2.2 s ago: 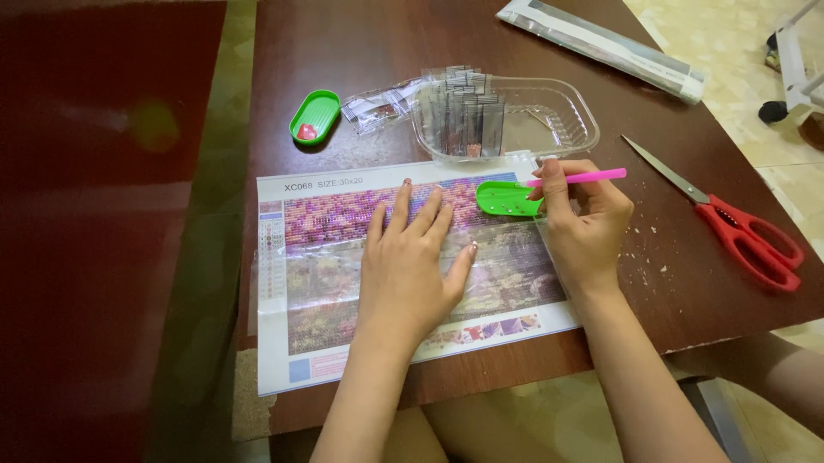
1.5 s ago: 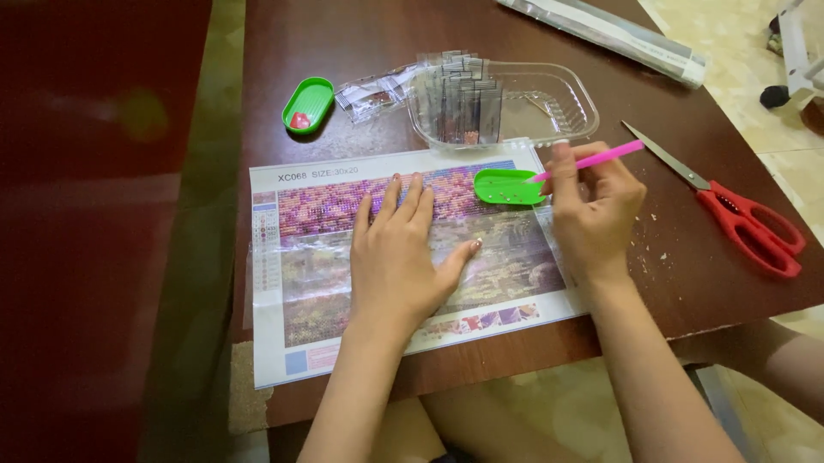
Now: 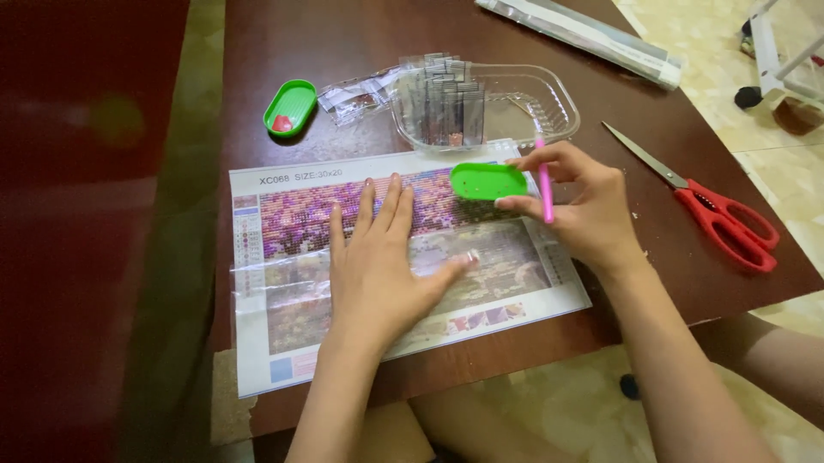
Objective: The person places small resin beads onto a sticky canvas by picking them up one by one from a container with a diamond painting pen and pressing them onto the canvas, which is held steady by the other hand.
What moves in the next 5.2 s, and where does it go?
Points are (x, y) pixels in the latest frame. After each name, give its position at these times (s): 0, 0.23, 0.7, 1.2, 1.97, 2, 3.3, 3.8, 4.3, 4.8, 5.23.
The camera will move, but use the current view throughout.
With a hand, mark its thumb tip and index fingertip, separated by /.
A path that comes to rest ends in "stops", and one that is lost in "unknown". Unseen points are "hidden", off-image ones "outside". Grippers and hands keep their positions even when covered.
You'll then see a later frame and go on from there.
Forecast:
pink diamond painting pen: (543, 180) (531, 189) (553, 154) (526, 152) (505, 186) (500, 187) (525, 173) (520, 183) (533, 186) (529, 178) (516, 151)
green bead tray: (488, 181) (481, 190) (472, 187) (472, 187) (472, 187) (472, 187) (472, 187) (476, 190) (485, 193) (475, 194) (471, 193)
left hand: (474, 256)/(409, 184) (431, 237)/(404, 190) (436, 243)/(402, 190) (436, 243)/(402, 190) (438, 246)/(401, 188) (438, 246)/(401, 188) (437, 247)/(401, 189) (437, 247)/(401, 189) (439, 246)/(402, 187) (437, 249)/(392, 177) (435, 251)/(362, 169)
right hand: (500, 205)/(520, 171) (492, 211)/(516, 179) (516, 150)/(509, 151) (497, 146)/(496, 160) (477, 178)/(472, 191) (471, 181)/(467, 194) (488, 162)/(481, 167) (485, 210)/(502, 172) (491, 217)/(514, 177) (485, 202)/(507, 162) (484, 147)/(478, 152)

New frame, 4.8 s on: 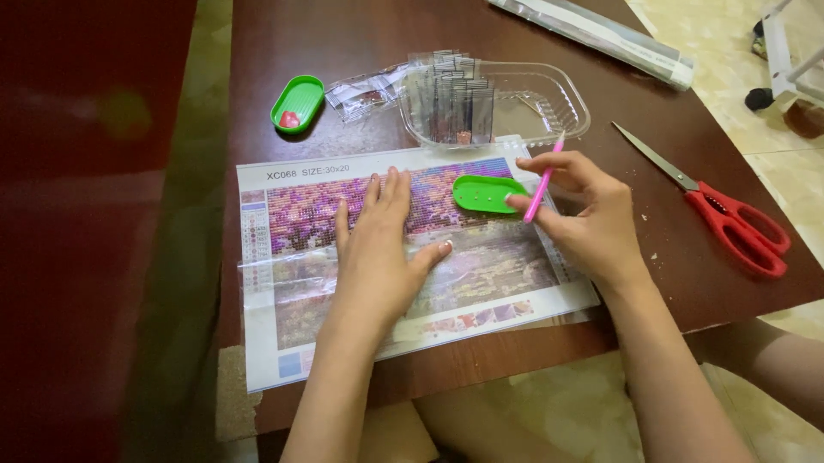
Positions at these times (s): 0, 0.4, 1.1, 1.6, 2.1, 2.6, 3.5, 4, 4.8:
pink diamond painting pen: (545, 179) (532, 152) (528, 161) (533, 161) (529, 186) (528, 192) (543, 184) (548, 183) (580, 191)
left hand: (449, 249)/(404, 176) (446, 251)/(375, 166) (446, 251)/(378, 171) (448, 251)/(380, 172) (450, 258)/(382, 173) (453, 261)/(384, 181) (447, 259)/(388, 173) (431, 256)/(382, 175) (432, 257)/(383, 176)
right hand: (498, 202)/(522, 162) (500, 147)/(493, 152) (503, 152)/(496, 171) (507, 152)/(498, 171) (505, 174)/(491, 193) (504, 179)/(492, 195) (517, 178)/(505, 194) (520, 178)/(509, 194) (559, 180)/(539, 196)

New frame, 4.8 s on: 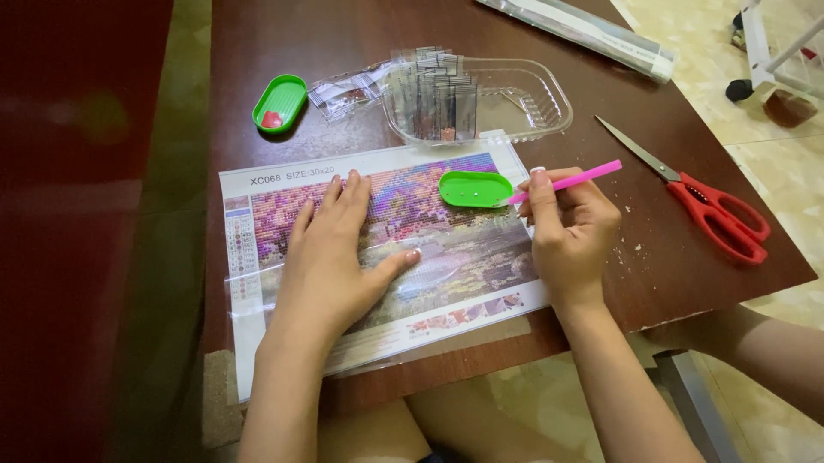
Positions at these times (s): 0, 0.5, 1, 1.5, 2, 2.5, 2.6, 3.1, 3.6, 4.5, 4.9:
pink diamond painting pen: (561, 184) (567, 185) (568, 180) (566, 181) (523, 187) (517, 187) (519, 187) (541, 174) (579, 160) (579, 171) (589, 172)
diamond painting canvas: (393, 261) (394, 262) (394, 262) (396, 261) (406, 254) stops
left hand: (418, 254)/(366, 174) (454, 252)/(401, 176) (452, 259)/(395, 178) (459, 260)/(395, 174) (374, 258)/(326, 183) (377, 280)/(312, 180) (372, 281)/(309, 176) (373, 278)/(307, 172) (373, 278)/(306, 171) (381, 303)/(319, 173) (384, 308)/(320, 176)
right hand: (540, 174)/(521, 191) (546, 174)/(527, 192) (547, 169)/(528, 188) (545, 168)/(526, 188) (499, 178)/(485, 200) (493, 179)/(479, 199) (496, 179)/(479, 201) (512, 165)/(497, 181) (556, 147)/(545, 154) (559, 157)/(544, 168) (569, 159)/(555, 170)

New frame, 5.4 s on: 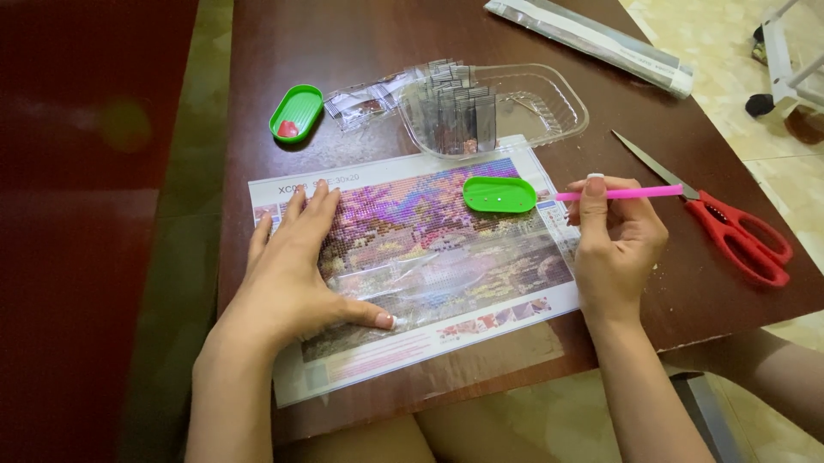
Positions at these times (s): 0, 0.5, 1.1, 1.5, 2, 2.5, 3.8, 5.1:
left hand: (395, 329)/(336, 187) (394, 328)/(336, 187) (394, 328)/(337, 187) (393, 330)/(337, 187) (361, 297)/(293, 191) (361, 306)/(292, 194) (359, 328)/(292, 195) (471, 275)/(413, 194)

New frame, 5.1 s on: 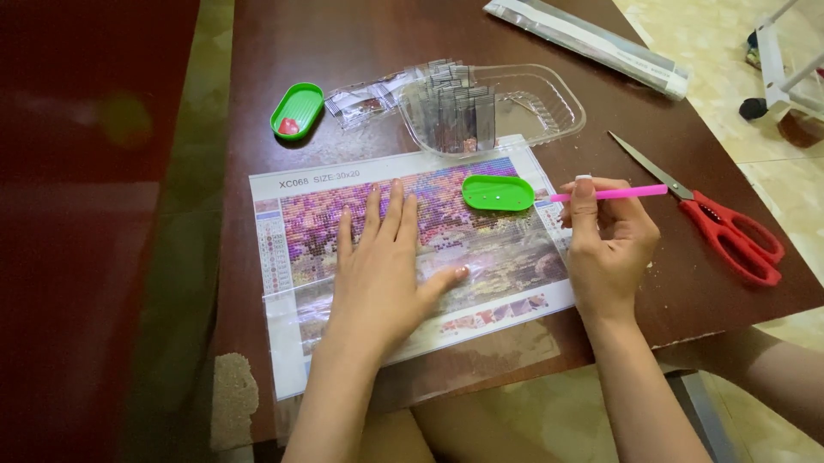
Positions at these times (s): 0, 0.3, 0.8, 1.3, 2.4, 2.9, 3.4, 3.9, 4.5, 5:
pink diamond painting pen: (603, 194) (600, 184) (587, 176) (584, 178) (551, 189) (636, 197) (617, 193) (653, 186) (650, 184) (552, 178)
green bead tray: (497, 193) (497, 193) (497, 193) (497, 193) (499, 189) (581, 182) (557, 187) stops
right hand: (583, 181)/(569, 191) (574, 168)/(568, 176) (559, 162)/(552, 163) (556, 166)/(550, 169) (507, 215)/(527, 185) (586, 200)/(615, 187) (575, 206)/(592, 183) (626, 172)/(609, 188) (621, 171)/(607, 186) (523, 173)/(514, 188)

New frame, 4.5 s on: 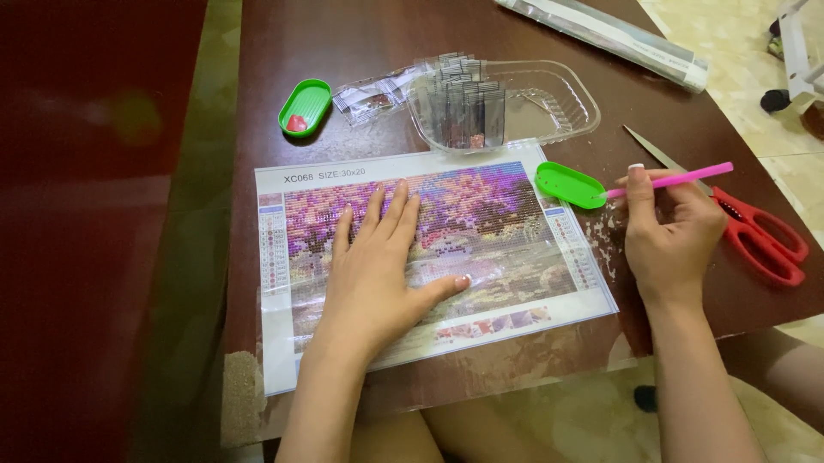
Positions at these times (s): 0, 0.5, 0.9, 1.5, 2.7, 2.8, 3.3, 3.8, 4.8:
pink diamond painting pen: (667, 181) (564, 175) (561, 177) (561, 176) (628, 171) (650, 173) (664, 168) (618, 155) (628, 173)
left hand: (468, 278)/(417, 190) (469, 278)/(415, 190) (468, 278)/(416, 191) (469, 279)/(416, 190) (507, 237)/(482, 172) (519, 242)/(494, 173) (519, 248)/(504, 188) (517, 247)/(501, 189) (517, 250)/(492, 181)
right hand: (637, 168)/(622, 183) (534, 171)/(525, 185) (530, 174)/(521, 188) (528, 174)/(520, 188) (599, 155)/(586, 161) (625, 156)/(610, 164) (636, 152)/(625, 156) (588, 147)/(578, 156) (597, 164)/(581, 176)

